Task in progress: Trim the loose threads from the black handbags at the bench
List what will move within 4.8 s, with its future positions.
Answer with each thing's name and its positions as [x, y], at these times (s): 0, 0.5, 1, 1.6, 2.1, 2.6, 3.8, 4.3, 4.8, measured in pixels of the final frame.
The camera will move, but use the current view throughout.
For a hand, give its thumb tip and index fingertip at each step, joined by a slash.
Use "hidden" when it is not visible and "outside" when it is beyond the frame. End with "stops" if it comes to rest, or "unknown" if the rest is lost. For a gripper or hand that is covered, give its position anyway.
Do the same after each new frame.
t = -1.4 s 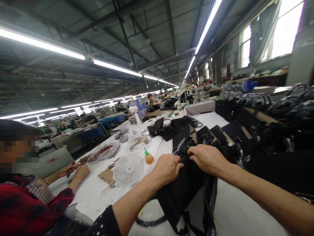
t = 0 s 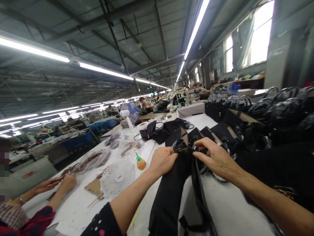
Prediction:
black handbag with tan interior: [178, 187] [186, 184] [186, 183] [186, 182] [186, 181] [186, 181] [184, 183] [186, 184] [188, 184]
left hand: [176, 155]/[174, 161] [168, 163]/[169, 153] [178, 158]/[176, 158] [175, 151]/[173, 153] [175, 151]/[174, 153] [176, 151]/[173, 152] [167, 152]/[166, 154] [166, 167]/[168, 158] [172, 160]/[168, 157]
right hand: [196, 153]/[195, 148] [201, 167]/[198, 156] [199, 162]/[197, 159] [195, 156]/[194, 155] [189, 154]/[192, 155] [180, 153]/[183, 154] [179, 154]/[181, 156] [181, 156]/[179, 156] [182, 153]/[179, 153]

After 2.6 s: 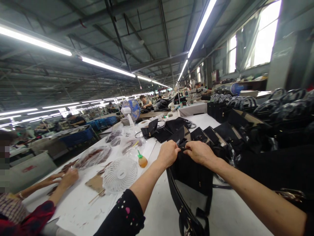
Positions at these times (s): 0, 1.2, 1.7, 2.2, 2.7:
left hand: [180, 149]/[178, 151] [172, 150]/[170, 152] [171, 165]/[172, 156] [176, 158]/[172, 156] [175, 156]/[173, 156]
right hand: [185, 152]/[188, 152] [183, 152]/[185, 155] [185, 154]/[184, 155] [186, 152]/[184, 152] [179, 153]/[179, 153]

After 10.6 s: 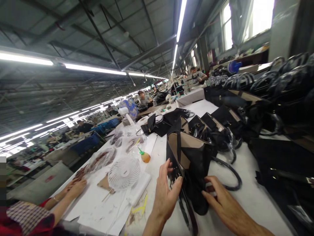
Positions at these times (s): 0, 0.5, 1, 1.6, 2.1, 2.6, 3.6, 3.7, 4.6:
black handbag with tan interior: [189, 169] [188, 166] [186, 164] [182, 166] [183, 196] [180, 191] [183, 192] [184, 191] [183, 185]
left hand: [178, 177]/[169, 160] [183, 190]/[179, 169] [182, 189]/[177, 175] [159, 187]/[158, 181] [142, 185]/[145, 185] [153, 170]/[153, 169] [156, 170]/[157, 168] [156, 169]/[157, 168] [160, 163]/[162, 160]
right hand: [205, 190]/[202, 182] [193, 184]/[190, 175] unknown

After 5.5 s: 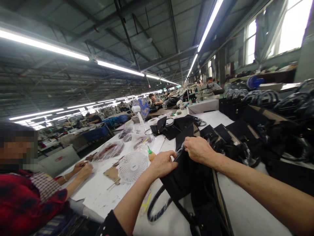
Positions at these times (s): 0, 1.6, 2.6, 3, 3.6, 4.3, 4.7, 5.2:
black handbag with tan interior: [194, 184] [198, 184] [207, 189] [212, 188] [209, 185] [209, 185] [209, 184] [208, 178]
left hand: [178, 163]/[178, 162] [178, 159]/[180, 159] [173, 157]/[172, 156] [199, 169]/[208, 160] [205, 161]/[202, 161] [201, 151]/[200, 153] [200, 150]/[198, 153] [198, 149]/[196, 152]
right hand: [187, 148]/[188, 150] [188, 147]/[190, 149] [210, 156]/[206, 149] [234, 183]/[230, 163] [233, 169]/[234, 160] [227, 160]/[225, 157] [222, 156]/[221, 157] [212, 152]/[213, 156]

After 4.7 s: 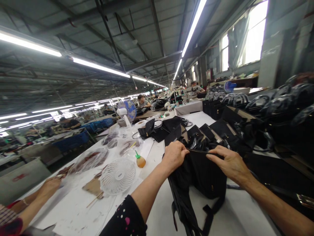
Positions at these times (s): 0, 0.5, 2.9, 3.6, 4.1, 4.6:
black handbag with tan interior: [197, 184] [196, 178] [183, 181] [192, 181] stops
left hand: [188, 151]/[186, 154] [186, 150]/[184, 153] [166, 155]/[171, 149] [173, 156]/[173, 156] [173, 161]/[173, 161] [173, 160]/[174, 156]
right hand: [208, 155]/[207, 155] [199, 152]/[200, 155] [185, 153]/[189, 157] stops

